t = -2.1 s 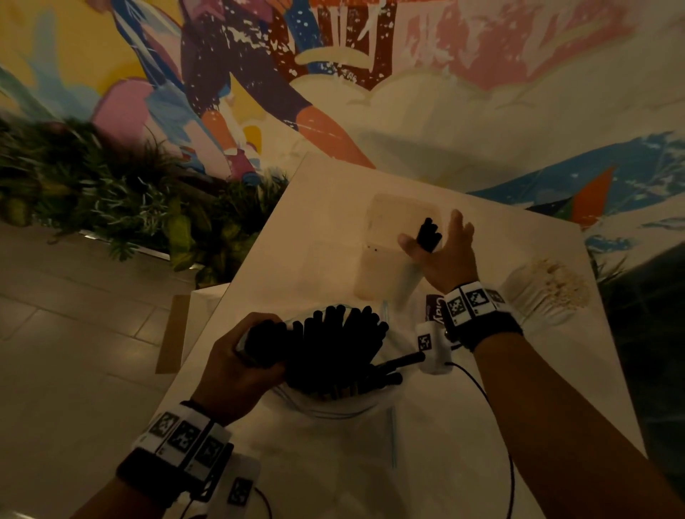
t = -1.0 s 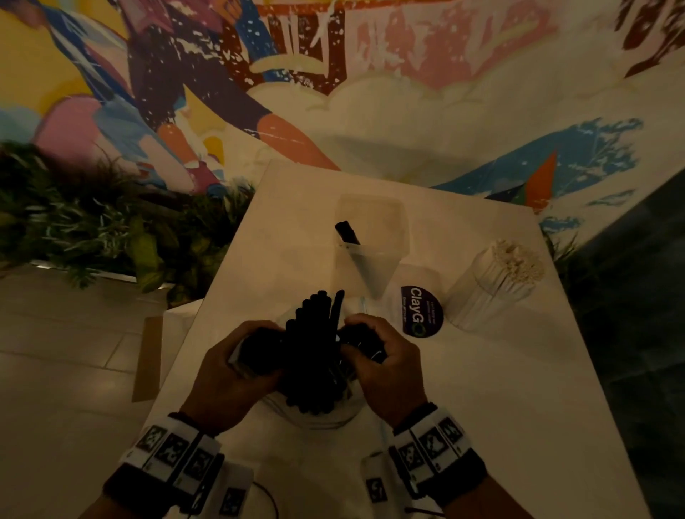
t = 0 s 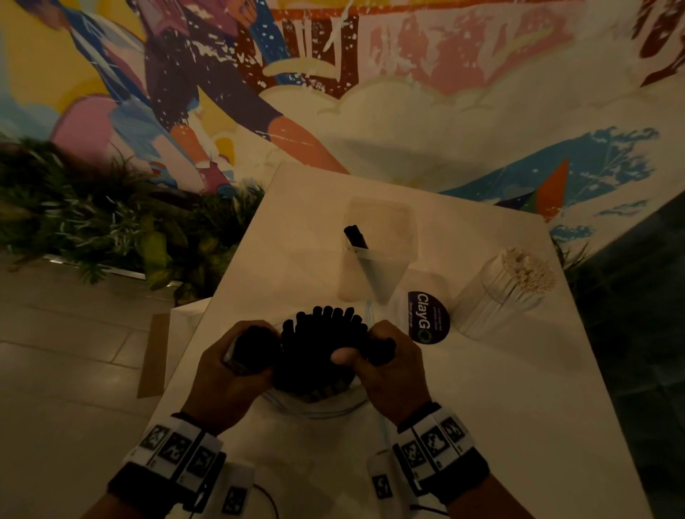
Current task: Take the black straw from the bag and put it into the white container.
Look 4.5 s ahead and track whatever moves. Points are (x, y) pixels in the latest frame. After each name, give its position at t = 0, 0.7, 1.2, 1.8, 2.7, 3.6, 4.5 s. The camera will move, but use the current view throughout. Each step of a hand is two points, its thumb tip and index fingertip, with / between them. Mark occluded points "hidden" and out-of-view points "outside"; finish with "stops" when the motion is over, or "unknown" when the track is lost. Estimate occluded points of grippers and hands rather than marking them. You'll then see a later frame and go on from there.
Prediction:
small bunch of black straws: (377, 351) (490, 215) (415, 220) (403, 228) (391, 222) stops
small bunch of black straws: hidden hidden hidden hidden hidden (367, 349) (392, 343)
right hand: (338, 348)/(378, 358) (512, 117)/(505, 171) (414, 154)/(413, 195) (384, 239)/(440, 213) (338, 360)/(347, 295) (334, 336)/(361, 356) (413, 263)/(400, 316)

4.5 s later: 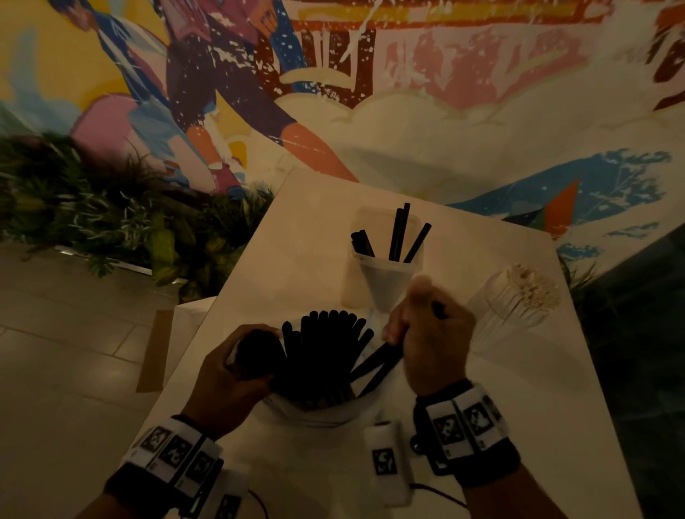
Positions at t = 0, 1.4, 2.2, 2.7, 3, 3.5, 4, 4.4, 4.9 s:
small bunch of black straws: (394, 351) (414, 240) (414, 240) (414, 240) (414, 240) (414, 240) (414, 240) (414, 240) hidden
small bunch of black straws: hidden hidden (368, 338) (362, 347) (374, 356) (373, 356) (405, 331) (529, 194) (433, 222)
right hand: (419, 273)/(402, 324) (422, 192)/(468, 182) (350, 348)/(351, 318) (336, 338)/(340, 337) (352, 351)/(364, 356) (345, 351)/(358, 365) (367, 305)/(400, 330) (566, 126)/(526, 183) (422, 184)/(416, 215)

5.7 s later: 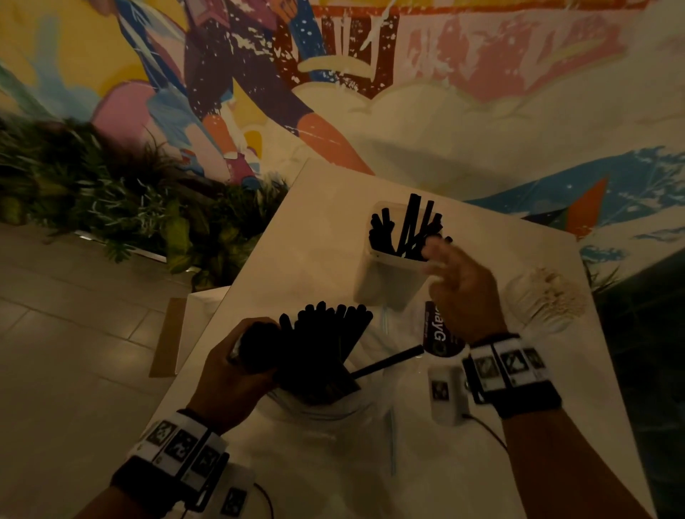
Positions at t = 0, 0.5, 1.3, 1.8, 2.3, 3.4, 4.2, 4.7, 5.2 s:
clear plastic bag of black straws: (317, 362) (317, 362) (311, 368) (312, 368) (307, 365) (310, 363) (304, 365) (308, 365) (309, 377)
small bunch of black straws: hidden hidden (378, 352) (378, 355) (422, 343) (442, 226) hidden hidden hidden
left hand: (289, 370)/(280, 329) (288, 379)/(286, 332) (283, 379)/(284, 333) (285, 384)/(283, 336) (284, 382)/(280, 333) (287, 374)/(279, 330) (286, 377)/(279, 332) (288, 377)/(284, 330) (309, 416)/(304, 328)
right hand: (433, 278)/(429, 236) (341, 332)/(350, 289) (359, 339)/(372, 322) (348, 335)/(368, 364) (409, 291)/(409, 329) (423, 213)/(450, 218) (435, 261)/(440, 233) (333, 395)/(334, 312) (329, 372)/(339, 324)

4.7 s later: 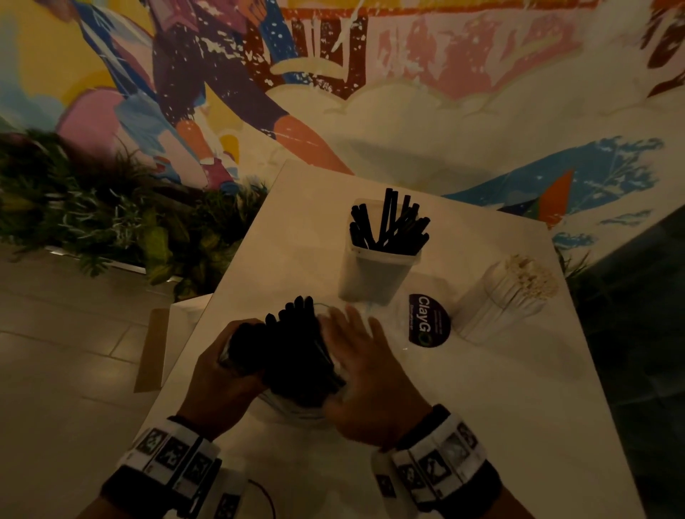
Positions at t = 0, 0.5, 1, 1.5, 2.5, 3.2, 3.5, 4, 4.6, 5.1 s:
clear plastic bag of black straws: (295, 362) (297, 373) (301, 370) (302, 373) (303, 374) (299, 371) (297, 371) (297, 371) (304, 375) (305, 379)
small bunch of black straws: hidden (335, 362) (379, 348) (390, 351) (536, 175) (434, 219) (422, 224) hidden hidden hidden
left hand: (277, 375)/(270, 329) (299, 411)/(289, 326) (286, 397)/(274, 342) (278, 387)/(276, 351) (282, 383)/(277, 354) (272, 379)/(273, 348) (270, 383)/(271, 351) (271, 378)/(273, 349) (289, 436)/(279, 307) (297, 397)/(293, 332)
right hand: (322, 390)/(318, 308) (317, 367)/(324, 320) (349, 347)/(362, 347) (355, 332)/(379, 350) (581, 110)/(533, 156) (419, 204)/(486, 167) (405, 212)/(436, 190) (406, 207)/(427, 174) (328, 406)/(336, 315) (333, 364)/(331, 337)

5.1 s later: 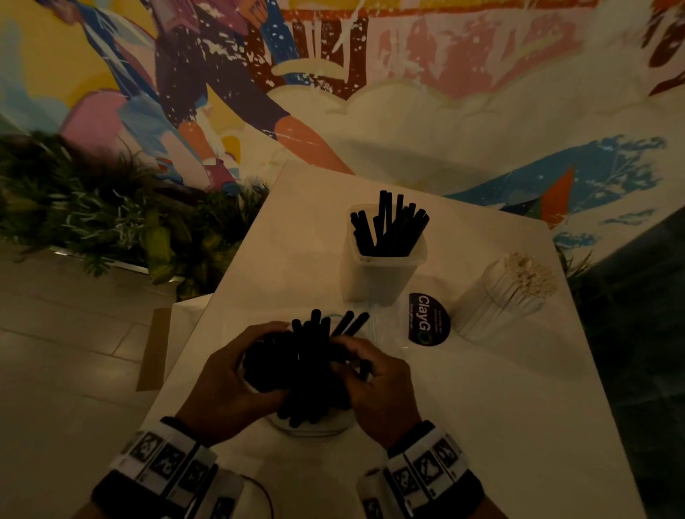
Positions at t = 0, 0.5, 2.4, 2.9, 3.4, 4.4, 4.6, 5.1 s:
small bunch of black straws: (351, 361) (387, 356) hidden (453, 206) (420, 226) hidden hidden hidden
left hand: (295, 393)/(292, 329) (293, 392)/(284, 341) unknown
right hand: (332, 361)/(329, 334) (364, 335)/(380, 344) unknown

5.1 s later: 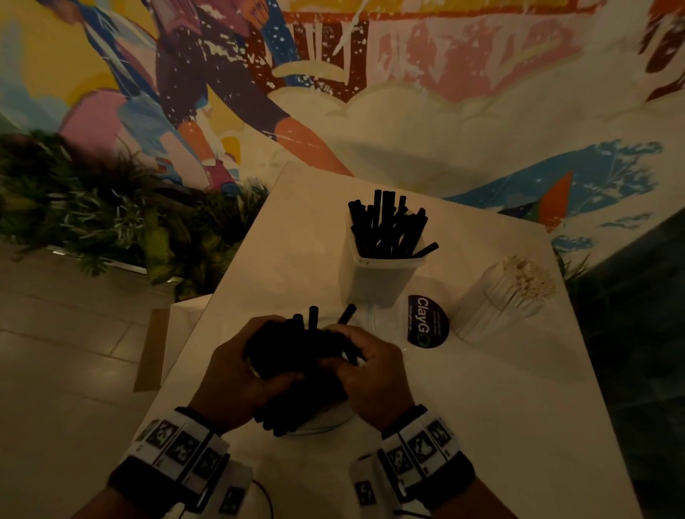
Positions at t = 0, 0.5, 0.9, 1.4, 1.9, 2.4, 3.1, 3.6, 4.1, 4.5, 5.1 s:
small bunch of black straws: (340, 346) (358, 349) (380, 348) (387, 346) (516, 271) (429, 211) hidden hidden hidden hidden hidden
left hand: (302, 379)/(292, 322) (296, 377)/(288, 338) (283, 379)/(290, 338) (275, 379)/(288, 339) (280, 374)/(289, 344) (275, 380)/(283, 349) (271, 380)/(281, 351) (278, 372)/(279, 341) (278, 373)/(279, 343) (279, 369)/(288, 331) (278, 373)/(285, 337)
right hand: (323, 355)/(321, 332) (332, 352)/(341, 343) (354, 331)/(368, 338) (386, 310)/(376, 332) (605, 183)/(546, 247) (430, 163)/(418, 204) (396, 221)/(413, 202) (370, 353)/(387, 307) (365, 406)/(377, 353) (315, 414)/(356, 307) (343, 330)/(348, 332)

